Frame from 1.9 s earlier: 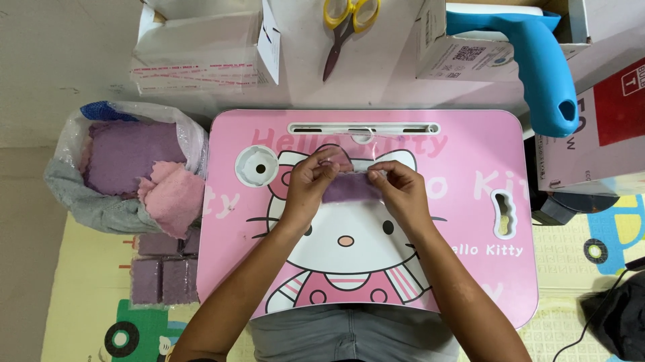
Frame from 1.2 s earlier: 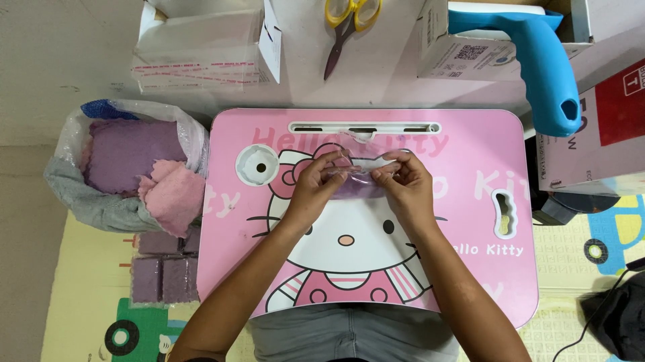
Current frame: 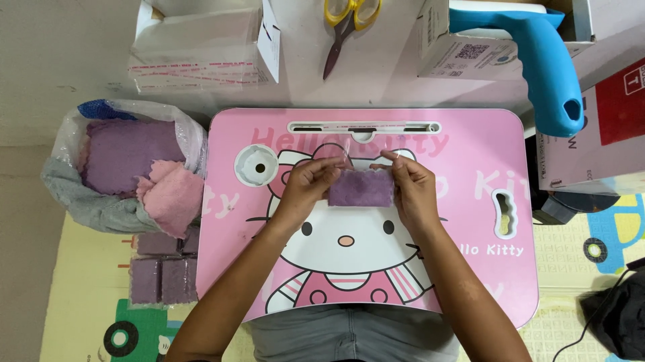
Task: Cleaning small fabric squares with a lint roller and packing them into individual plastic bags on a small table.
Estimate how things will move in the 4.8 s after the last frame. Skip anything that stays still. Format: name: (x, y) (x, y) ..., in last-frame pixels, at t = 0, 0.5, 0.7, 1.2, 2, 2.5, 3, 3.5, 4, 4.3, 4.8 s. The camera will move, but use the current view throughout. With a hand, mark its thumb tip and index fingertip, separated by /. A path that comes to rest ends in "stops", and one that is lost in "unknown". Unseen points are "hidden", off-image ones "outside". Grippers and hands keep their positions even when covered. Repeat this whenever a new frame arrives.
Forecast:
purple cloth in clear plastic bag: (361, 187) (355, 184) (354, 185) (354, 184) (354, 183) (353, 177) (352, 179) (345, 169) (350, 179) (350, 202) (289, 231)
left hand: (338, 168)/(343, 157) (333, 164)/(338, 156) (331, 164)/(337, 157) (325, 166)/(332, 159) (316, 170)/(322, 169) (333, 181)/(325, 139) (331, 188)/(325, 132) (349, 193)/(339, 163) (339, 196)/(333, 170) (333, 212)/(333, 187) (281, 240)/(287, 228)
right hand: (395, 158)/(383, 151) (385, 165)/(376, 156) (386, 167)/(380, 155) (390, 166)/(384, 156) (388, 172)/(384, 175) (396, 166)/(388, 138) (379, 181)/(375, 156) (364, 192)/(367, 161) (378, 188)/(380, 166) (388, 202)/(389, 179) (342, 224)/(334, 209)

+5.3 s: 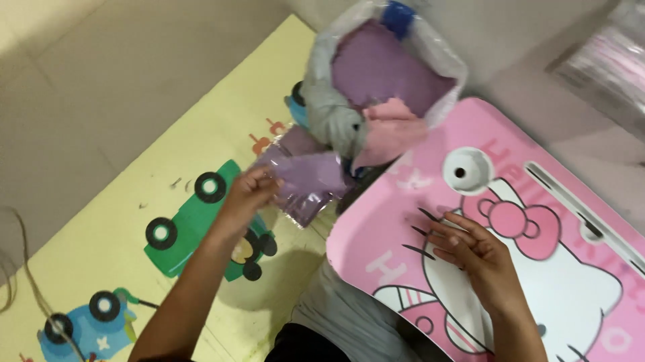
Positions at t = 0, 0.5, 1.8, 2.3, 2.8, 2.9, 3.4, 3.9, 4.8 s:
purple cloth in clear plastic bag: (306, 175) (307, 170) (293, 189) stops
left hand: (279, 186)/(285, 172) (309, 170)/(308, 172) (343, 192)/(349, 180) (319, 174)/(322, 162) (355, 111)/(361, 99) (365, 99)/(367, 99) (335, 100)/(355, 89) (335, 85)/(346, 83) (337, 67)/(349, 33)
right hand: (453, 242)/(445, 216) (469, 221)/(454, 199) (488, 219)/(475, 199) (476, 216)/(462, 197) (435, 187)/(431, 165) (427, 162)/(429, 144) (411, 104)/(404, 93) (355, 114)/(361, 97) (369, 94)/(369, 94)

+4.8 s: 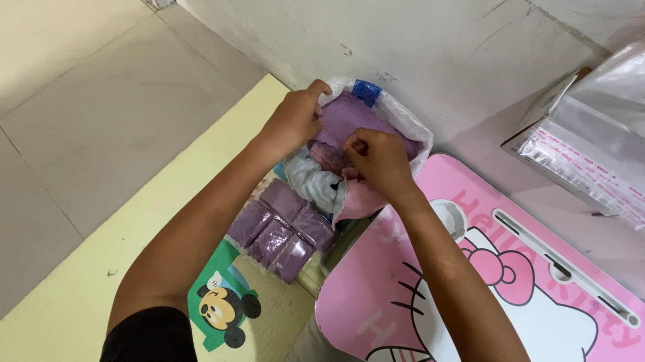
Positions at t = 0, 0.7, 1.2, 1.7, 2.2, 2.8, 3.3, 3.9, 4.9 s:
grey fabric square: hidden hidden (352, 125) (371, 133) (403, 116) (423, 84) (553, 131) outside (470, 332)
left hand: (315, 125)/(327, 95) (329, 111)/(339, 95) (340, 100)/(362, 86) (352, 102)/(359, 94) (372, 92)/(403, 71) (415, 27)/(422, 7) unknown
right hand: (347, 152)/(347, 151) (336, 131)/(341, 131) (341, 130)/(347, 123) (383, 120)/(382, 120) (427, 108)/(425, 105) (476, 84)/(472, 82) outside outside (529, 316)/(537, 314)

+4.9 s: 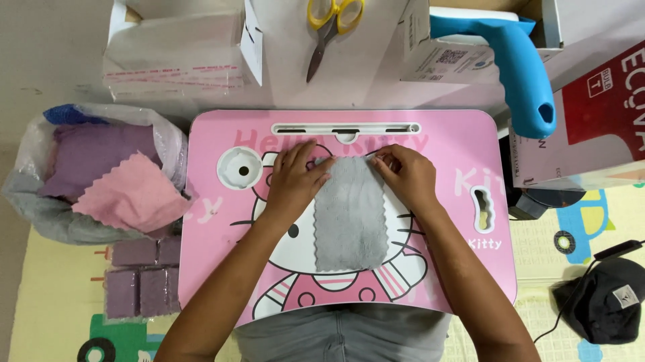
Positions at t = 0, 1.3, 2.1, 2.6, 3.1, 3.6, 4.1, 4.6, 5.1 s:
blue lint roller: (507, 49) (534, 71) (385, 259) (358, 176) (381, 258) (369, 221) (366, 210) (364, 260) (348, 245)
left hand: (328, 173)/(333, 160) (328, 179)/(335, 165) (327, 173)/(328, 155) (311, 164)/(319, 146) (328, 176)/(328, 155) (324, 173)/(326, 154) (315, 168)/(320, 152) (313, 170)/(316, 154) (318, 174)/(320, 160)
right hand: (376, 163)/(380, 156) (533, 127)/(530, 62) (398, 295)/(392, 275) (368, 203)/(362, 183) (396, 297)/(389, 279) (379, 257)/(373, 241) (378, 243)/(372, 230) (389, 296)/(379, 287) (370, 279)/(362, 267)

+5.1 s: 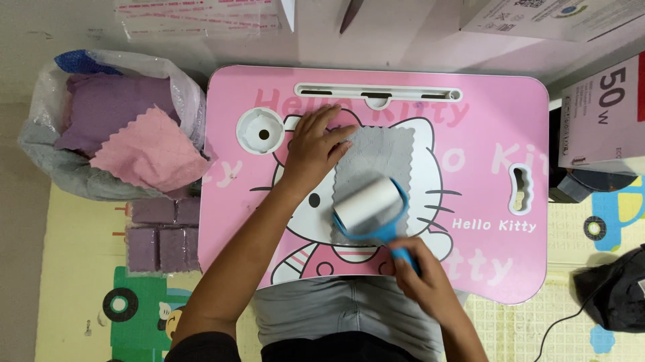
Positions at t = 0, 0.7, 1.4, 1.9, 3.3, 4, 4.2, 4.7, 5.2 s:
blue lint roller: (379, 223) (378, 159) (401, 248) (402, 154) (371, 237) (357, 174) (350, 159) (389, 248) (387, 170)
left hand: (349, 143)/(352, 128) (330, 127)/(343, 113) (348, 143)/(353, 127) (348, 146)/(353, 129) (349, 146)/(351, 132) (320, 121)/(333, 114) (303, 109)/(318, 103) (340, 141)/(341, 133) (339, 143)/(341, 134)
right hand: (398, 260)/(389, 247) (389, 190)/(382, 176) (409, 291)/(405, 274) (390, 194)/(395, 172) (391, 276)/(381, 263) (367, 207)/(360, 193) (365, 192)/(356, 178) (398, 290)/(395, 276) (379, 204)/(386, 190)

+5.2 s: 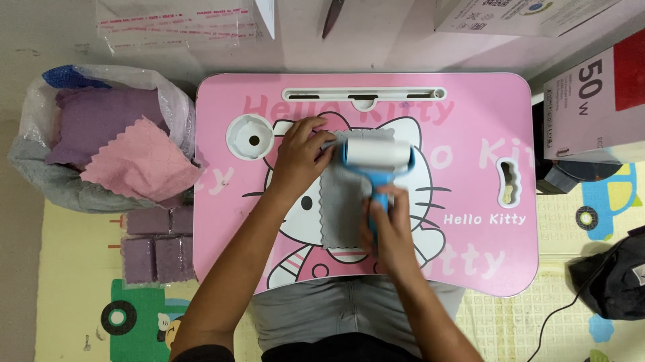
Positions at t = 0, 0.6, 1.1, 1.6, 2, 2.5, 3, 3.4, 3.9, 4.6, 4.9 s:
blue lint roller: (378, 172) (393, 233) (351, 158) (373, 206) (379, 245) (385, 158) (405, 245) (374, 215) (364, 182) (386, 202) (390, 156)
left hand: (331, 149)/(331, 139) (320, 140)/(321, 133) (295, 141)/(311, 123) (322, 166)/(328, 134) (339, 177)/(339, 137) (333, 165)/(336, 138) (336, 175)/(336, 136) (326, 167)/(334, 136) (315, 154)/(328, 132) (335, 174)/(333, 141) (335, 173)/(333, 140)
right hand: (372, 206)/(378, 191) (408, 270)/(397, 257) (366, 183)/(354, 173) (388, 240)/(380, 230) (383, 290)/(380, 271) (385, 191)/(380, 174) (416, 282)/(408, 270) (389, 249)/(380, 240) (375, 213)/(367, 203) (387, 240)/(380, 221) (388, 191)/(383, 172)

